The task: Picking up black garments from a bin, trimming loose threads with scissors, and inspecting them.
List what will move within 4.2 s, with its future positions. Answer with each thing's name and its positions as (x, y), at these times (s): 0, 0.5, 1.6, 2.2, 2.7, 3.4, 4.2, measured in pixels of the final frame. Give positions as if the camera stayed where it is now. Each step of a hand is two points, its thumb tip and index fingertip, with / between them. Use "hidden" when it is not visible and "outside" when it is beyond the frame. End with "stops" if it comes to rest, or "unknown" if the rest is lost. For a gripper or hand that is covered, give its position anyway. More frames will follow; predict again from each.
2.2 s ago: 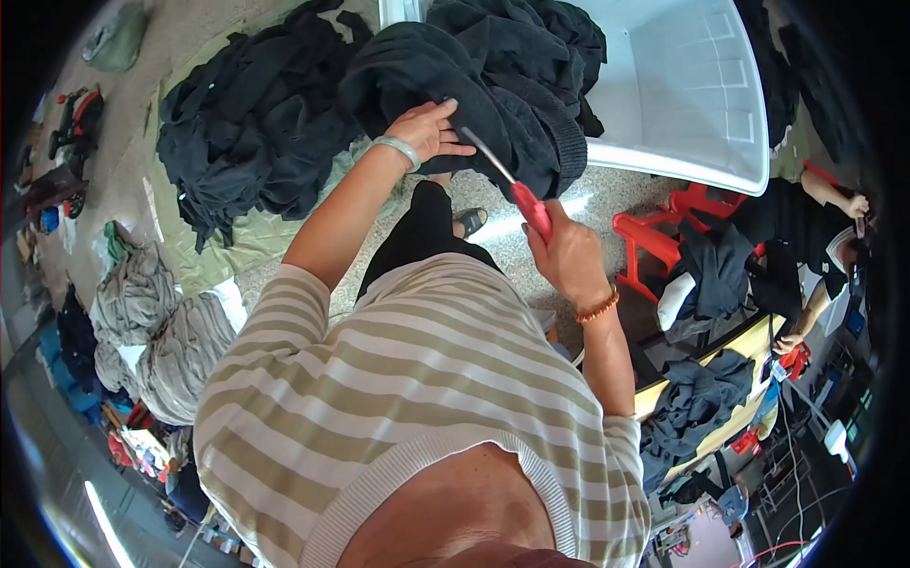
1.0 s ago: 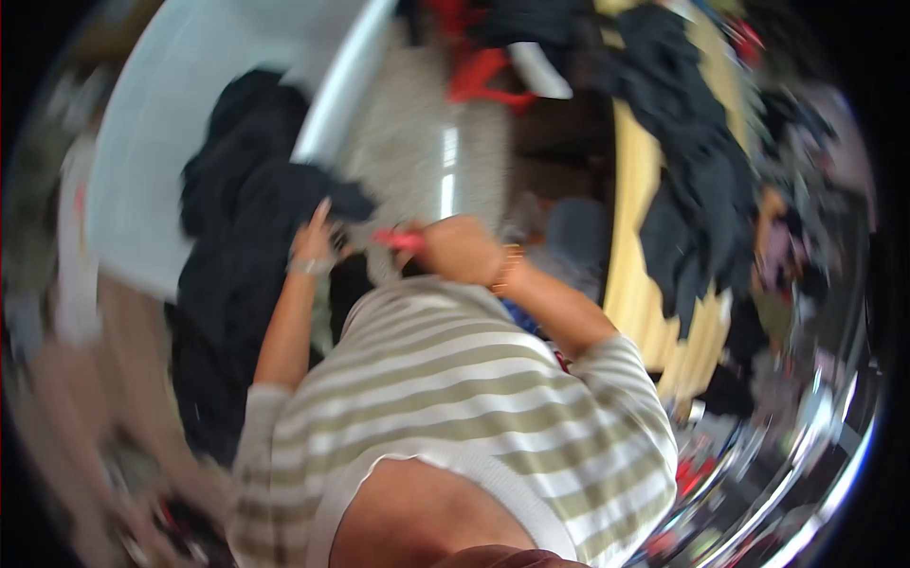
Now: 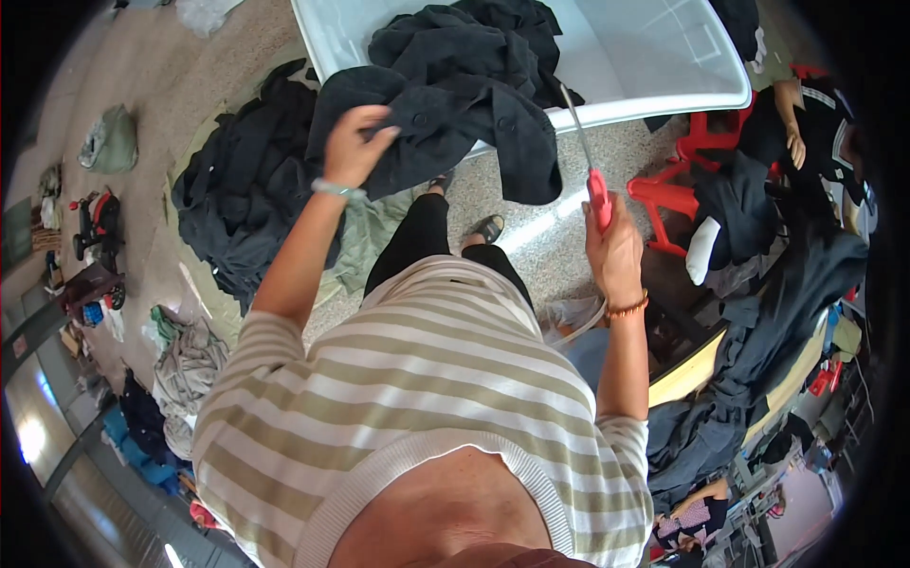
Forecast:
red air blow gun with metal nozzle: (599, 193) (565, 18) hidden hidden hidden hidden hidden
black garment: (434, 121) (428, 138) (500, 116) (491, 87) (362, 77) (262, 70) (298, 126)
left hand: (391, 136)/(380, 114) (342, 165)/(336, 159) (444, 87)/(451, 78) (386, 17)/outside unknown
right hand: (589, 204)/(605, 193) (558, 32)/(573, 30) (460, 101)/(469, 77) (450, 145)/(483, 109) (456, 138)/(477, 107) (310, 93)/(329, 37) (347, 217)/(358, 189)

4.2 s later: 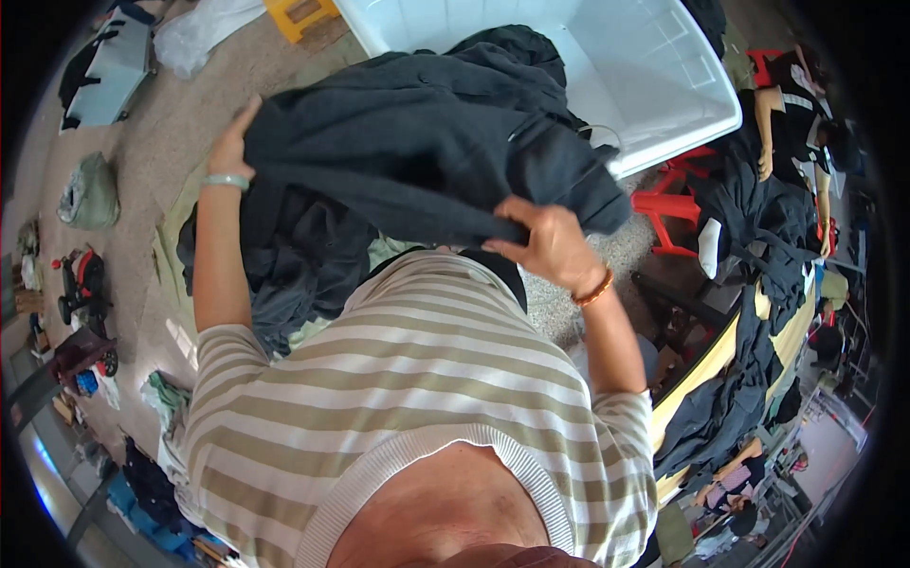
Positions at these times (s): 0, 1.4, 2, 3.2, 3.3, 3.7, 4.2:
black garment: (419, 149) (473, 136) (466, 138) (440, 151) (438, 151) (433, 143) (440, 151)
left hand: (249, 104)/(265, 109) (393, 142)/(386, 139) (391, 153)/(388, 150) (398, 164)/(395, 160) (402, 167)/(397, 163) (414, 93)/(412, 79) (439, 99)/(432, 98)
right hand: (498, 246)/(508, 219) (584, 128)/(588, 120) (619, 113)/(616, 110) (441, 142)/(437, 140) (444, 144)/(440, 142) (449, 115)/(445, 107) (471, 123)/(470, 115)

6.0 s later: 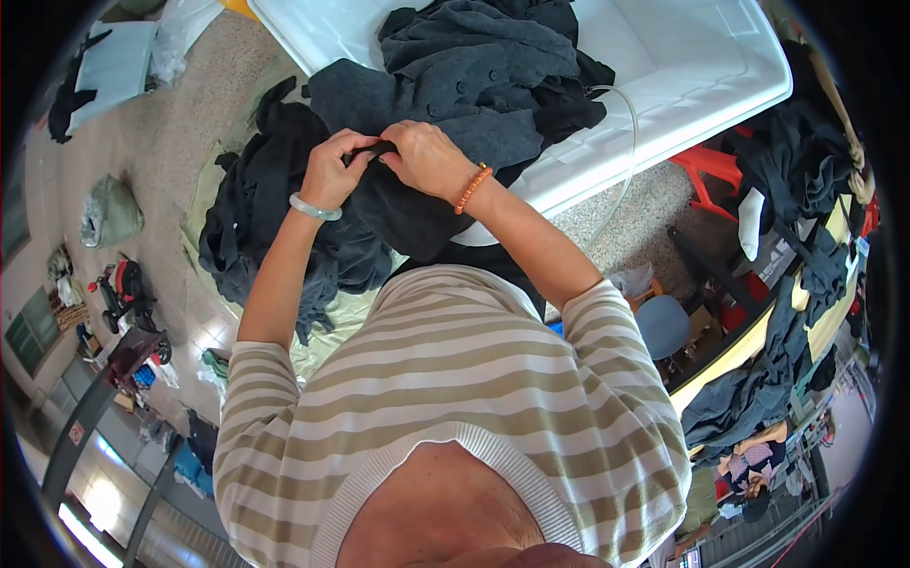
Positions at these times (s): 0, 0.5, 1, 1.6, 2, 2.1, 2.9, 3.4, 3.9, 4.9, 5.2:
black garment: (412, 163) (401, 173) (424, 138) (428, 144) (431, 156) (427, 159) (426, 160) (430, 152) (434, 155) (432, 157) (441, 159)
left hand: (367, 157)/(375, 141) (365, 153)/(369, 144) (412, 117)/(410, 106) (425, 107)/(428, 107) (436, 151)/(444, 138) (438, 163)/(448, 148) (397, 130)/(402, 126) (434, 110)/(436, 106) (467, 139)/(468, 135) (438, 133)/(443, 128) (463, 103)/(470, 99)
right hand: (389, 157)/(389, 143) (401, 157)/(394, 149) (445, 133)/(448, 136) (447, 135)/(450, 124) (451, 166)/(454, 158) (451, 166)/(457, 158) (476, 170)/(479, 165) (471, 165)/(473, 162) (477, 159)/(480, 136) (487, 169)/(489, 162) (500, 166)/(499, 163)

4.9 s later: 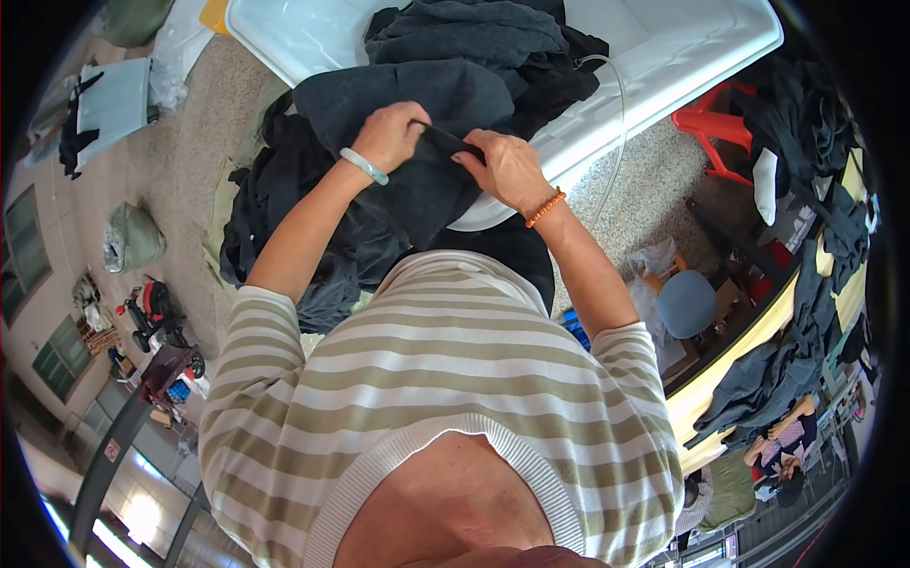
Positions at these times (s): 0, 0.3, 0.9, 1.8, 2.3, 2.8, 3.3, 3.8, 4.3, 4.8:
black garment: (412, 149) (420, 153) (400, 134) (411, 123) (417, 130) (399, 144) (327, 244) (317, 226) (279, 214) (279, 214)
black garment: hidden hidden hidden hidden hidden (397, 61) (397, 61) (464, 55) (395, 39) (423, 92)
left hand: (417, 124)/(421, 118) (438, 90)/(445, 85) (420, 105)/(415, 102) (436, 109)/(446, 108) (435, 145)/(440, 139) (409, 205)/(403, 143) (248, 315)/(244, 305) (323, 277)/(313, 254) (401, 198)/(438, 158) (348, 265)/(349, 236)
right hand: (469, 154)/(471, 147) (485, 149)/(484, 146) (442, 131)/(447, 130) (452, 132)/(455, 117) (462, 163)/(455, 149) (371, 261)/(394, 254) (405, 151)/(401, 152) (486, 110)/(504, 92) (410, 251)/(403, 231) (438, 71)/(450, 40)

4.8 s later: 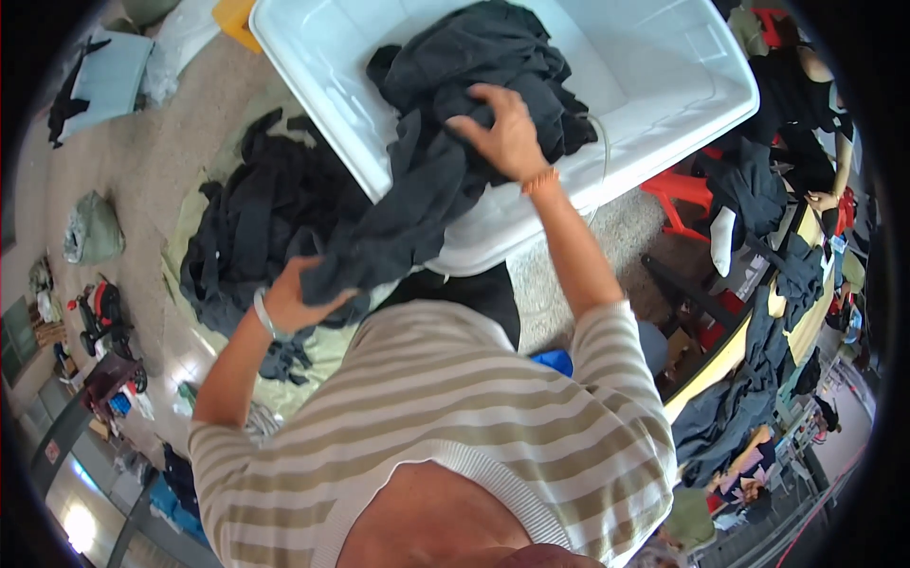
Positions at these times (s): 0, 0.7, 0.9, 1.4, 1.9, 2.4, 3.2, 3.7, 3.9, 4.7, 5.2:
red air blow gun with metal nozzle: hidden hidden hidden hidden hidden hidden hidden hidden hidden (528, 158) (573, 205)
black garment: (455, 142) (465, 109) (472, 110) (475, 96) (396, 132) (391, 197) (453, 207) (453, 186) (482, 176) (453, 208) (453, 208)
left hand: (344, 301)/(348, 271) (420, 270)/(426, 225) (426, 246)/(430, 214) (418, 211)/(423, 200) (326, 180)/(350, 158) (365, 311)/(383, 291) (465, 274)/(474, 248) (399, 272)/(384, 248) (433, 295)/(434, 261) (541, 228)/(555, 210) (557, 354)/(569, 345)
right hand: (458, 122)/(476, 93) (476, 74)/(482, 72) (507, 63)/(532, 45) (506, 28)/(512, 27) (445, 286)/(409, 257) (461, 241)/(453, 189) (470, 315)/(464, 293) (572, 122)/(577, 125) (583, 110)/(573, 125) (555, 333)/(561, 303) (574, 264)/(594, 223)

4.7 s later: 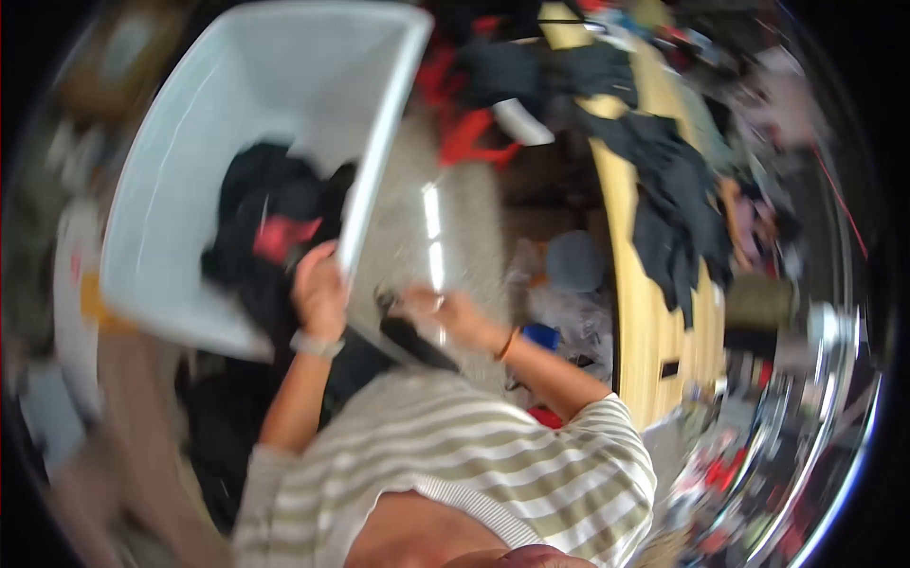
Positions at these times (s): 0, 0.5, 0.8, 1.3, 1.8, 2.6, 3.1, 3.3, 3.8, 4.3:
red air blow gun with metal nozzle: (284, 236) (325, 231) (338, 230) (370, 279) (387, 319) (363, 293) (347, 318) (352, 348) (422, 305) (431, 295)
black garment: (277, 291) (277, 291) (277, 291) (296, 303) (301, 283) (320, 274) (309, 263) (309, 274) (302, 280) (302, 291)
left hand: (334, 263)/(333, 245) (430, 324)/(431, 310) (446, 327)/(443, 309) (292, 327)/(275, 325) (286, 349)/(273, 334) (355, 343)/(340, 325) (326, 324)/(332, 318) (322, 300)/(312, 286) (286, 311)/(282, 304) (291, 320)/(299, 301)
right hand: (415, 313)/(407, 292) (347, 261)/(349, 226) (356, 281)/(347, 239) (386, 290)/(384, 276) (415, 320)/(411, 303) (376, 321)/(403, 308) (368, 336)/(372, 322) (380, 358)/(378, 345) (440, 315)/(437, 298) (442, 303)/(440, 286)

